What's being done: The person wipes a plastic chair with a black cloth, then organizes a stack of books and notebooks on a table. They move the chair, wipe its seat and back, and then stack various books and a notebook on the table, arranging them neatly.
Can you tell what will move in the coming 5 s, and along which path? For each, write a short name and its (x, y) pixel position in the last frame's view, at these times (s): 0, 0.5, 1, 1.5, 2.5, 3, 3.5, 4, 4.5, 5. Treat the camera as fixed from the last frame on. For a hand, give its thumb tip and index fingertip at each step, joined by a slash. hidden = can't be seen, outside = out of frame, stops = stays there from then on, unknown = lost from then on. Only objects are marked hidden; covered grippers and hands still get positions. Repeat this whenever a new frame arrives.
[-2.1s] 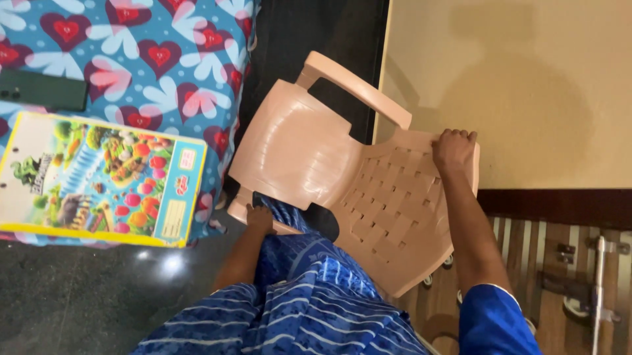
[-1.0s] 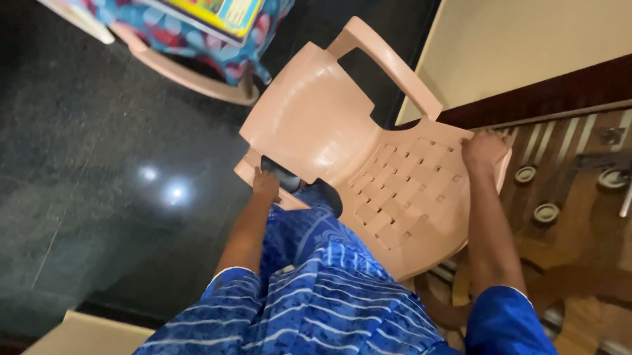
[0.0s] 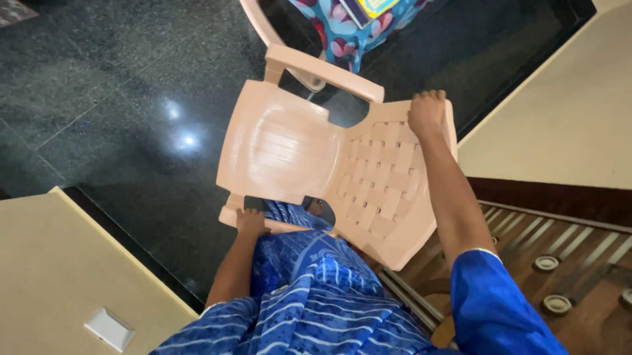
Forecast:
peach plastic armchair: (334, 166) (308, 149) (302, 134) (307, 144) (269, 135) (269, 135) (269, 135) (269, 135) (269, 135) hidden
left hand: (271, 232)/(261, 215) (269, 228)/(253, 217) (350, 177)/(353, 176) (444, 308)/(455, 323) outside outside outside outside outside outside
right hand: (410, 112)/(418, 104) (367, 67)/(368, 60) (346, 86)/(346, 63) (362, 123)/(361, 104) (498, 95)/(502, 79) (526, 9)/outside outside outside outside outside

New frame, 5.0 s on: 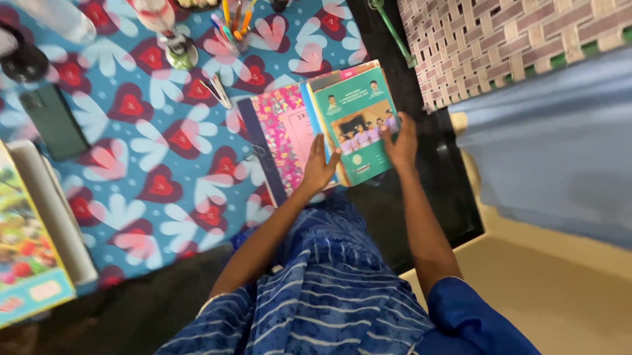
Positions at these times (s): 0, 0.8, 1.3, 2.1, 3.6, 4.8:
stack of books with green top cover: (355, 124) (356, 122) (337, 132) (273, 128) (357, 128) (356, 128)
left hand: (339, 151)/(320, 135) (354, 141)/(325, 123) (318, 131)/(307, 137) (254, 151)/(235, 145) (353, 143)/(321, 130) (348, 143)/(312, 138)
right hand: (381, 127)/(400, 112) (377, 121)/(390, 103) (363, 118)/(364, 114) (294, 133)/(292, 121) (377, 118)/(389, 109) (378, 123)/(381, 118)

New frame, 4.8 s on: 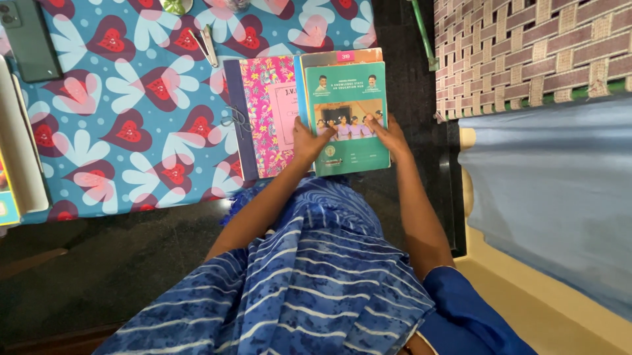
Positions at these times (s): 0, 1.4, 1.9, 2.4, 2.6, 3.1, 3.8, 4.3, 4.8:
stack of books with green top cover: (347, 117) (293, 127) (250, 137) (111, 124) (112, 120) (165, 151) (126, 135) (159, 129) (145, 133)
left hand: (333, 132)/(299, 118) (275, 136)/(247, 132) (226, 144)/(222, 140) (123, 166)/(68, 146) (111, 169)/(46, 148) (133, 175)/(63, 156) (97, 145)/(105, 153) (129, 135)/(130, 152) (133, 136)/(121, 134)
right hand: (368, 117)/(375, 113) (319, 132)/(324, 118) (277, 140)/(286, 112) (172, 148)/(161, 97) (180, 142)/(173, 125) (220, 146)/(209, 136) (151, 113)/(166, 100) (182, 113)/(205, 109) (189, 192)/(179, 123)

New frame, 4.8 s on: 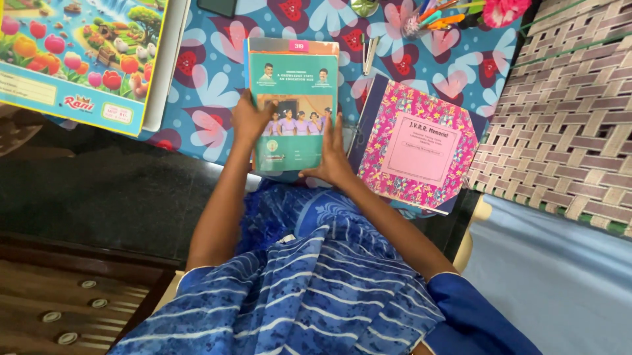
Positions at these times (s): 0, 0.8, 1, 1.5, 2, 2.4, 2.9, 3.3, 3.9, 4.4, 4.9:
pink floral record books: (417, 146) (417, 146) (417, 146) (417, 146) (417, 146) (398, 144) (395, 151) (433, 141) (408, 182) (409, 158) (417, 151)
left hand: (274, 104)/(257, 95) (273, 101)/(251, 84) (275, 99)/(252, 86) (280, 100)/(251, 83) (365, 136)/(360, 121) (366, 138)/(352, 115) (375, 128)/(353, 128) (367, 95)/(383, 102) (372, 145)/(370, 146) (393, 137)/(388, 121) (432, 110)/(425, 90)
right hand: (300, 176)/(333, 116) (307, 141)/(331, 108) (313, 137)/(332, 111) (313, 148)/(333, 108) (393, 150)/(416, 132) (436, 182)/(455, 180) (468, 178)/(454, 184) (518, 187)/(505, 168) (492, 192)/(478, 184) (475, 186)/(474, 176) (461, 205)/(449, 197)

